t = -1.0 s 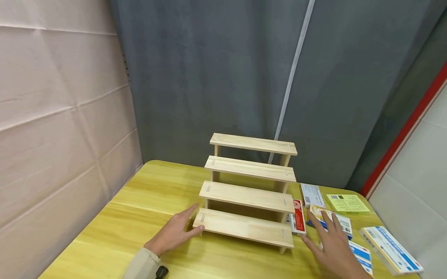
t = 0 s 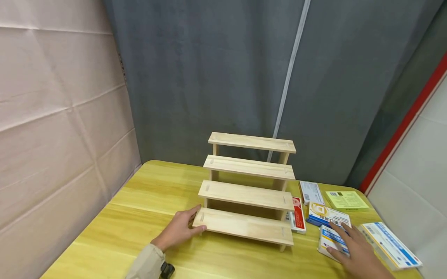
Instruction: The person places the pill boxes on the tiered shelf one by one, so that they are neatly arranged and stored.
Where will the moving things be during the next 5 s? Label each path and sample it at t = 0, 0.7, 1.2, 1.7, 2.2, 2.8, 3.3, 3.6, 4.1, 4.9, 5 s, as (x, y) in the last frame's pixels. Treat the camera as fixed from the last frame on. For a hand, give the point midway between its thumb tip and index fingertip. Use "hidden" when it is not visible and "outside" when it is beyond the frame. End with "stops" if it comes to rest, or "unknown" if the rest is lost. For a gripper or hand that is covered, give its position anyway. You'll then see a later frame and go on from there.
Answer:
white pill box with light blue and yellow stripes: (338, 245) (341, 248) (341, 247) (341, 248) (339, 246) (336, 241) (334, 236) (331, 231) (325, 223) (318, 210) (317, 208)
right hand: (329, 238) (343, 257) (345, 256) (345, 256) (342, 250) (340, 243) (339, 237) (337, 235) (332, 228) (326, 214) (325, 212)

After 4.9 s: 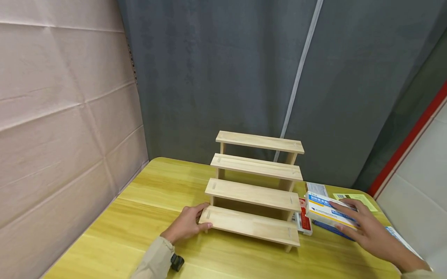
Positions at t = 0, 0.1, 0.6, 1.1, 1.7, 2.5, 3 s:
white pill box with light blue and yellow stripes: (330, 211) (329, 209) (323, 196) (319, 187) (313, 181) (305, 176) (297, 175)
right hand: (333, 216) (332, 214) (326, 202) (323, 192) (317, 188) (308, 181) (300, 181)

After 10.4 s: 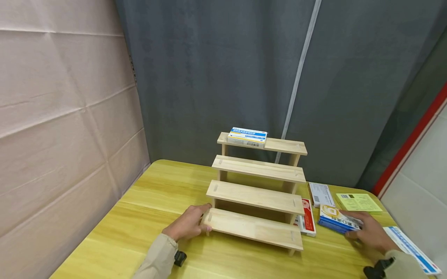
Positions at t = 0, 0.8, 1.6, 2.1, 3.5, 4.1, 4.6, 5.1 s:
dark blue and white vitamin D box with orange logo: (339, 219) (340, 215) (342, 207) (341, 204) (338, 191) (338, 187) (339, 185) (338, 180)
right hand: (346, 225) (347, 218) (349, 211) (347, 208) (342, 196) (341, 192) (341, 189) (342, 185)

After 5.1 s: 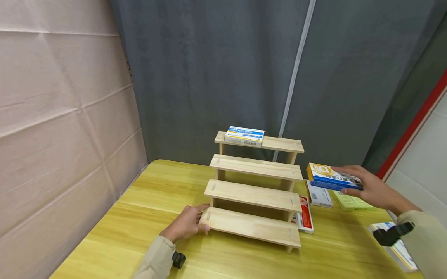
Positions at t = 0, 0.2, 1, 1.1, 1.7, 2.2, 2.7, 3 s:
dark blue and white vitamin D box with orange logo: (334, 177) (333, 176) (329, 165) (326, 163) (316, 150) (303, 145) (296, 142) (292, 141)
right hand: (338, 182) (337, 180) (332, 169) (330, 167) (319, 153) (308, 147) (301, 145) (298, 143)

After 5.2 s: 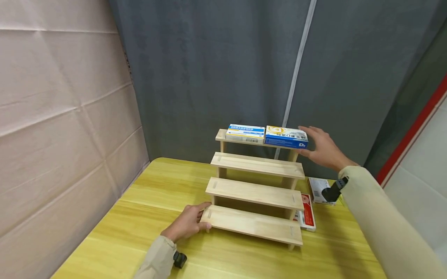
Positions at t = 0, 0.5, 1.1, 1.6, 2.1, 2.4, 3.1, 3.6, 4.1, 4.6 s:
red and white pill box: (306, 212) (306, 212) (306, 212) (306, 212) (305, 213) (307, 212) (312, 213) (314, 210) (315, 210) (318, 211)
right hand: (300, 139) (317, 148) (313, 185) (303, 206) (300, 216) (300, 215) (309, 223) (312, 221) (315, 222) (322, 223)

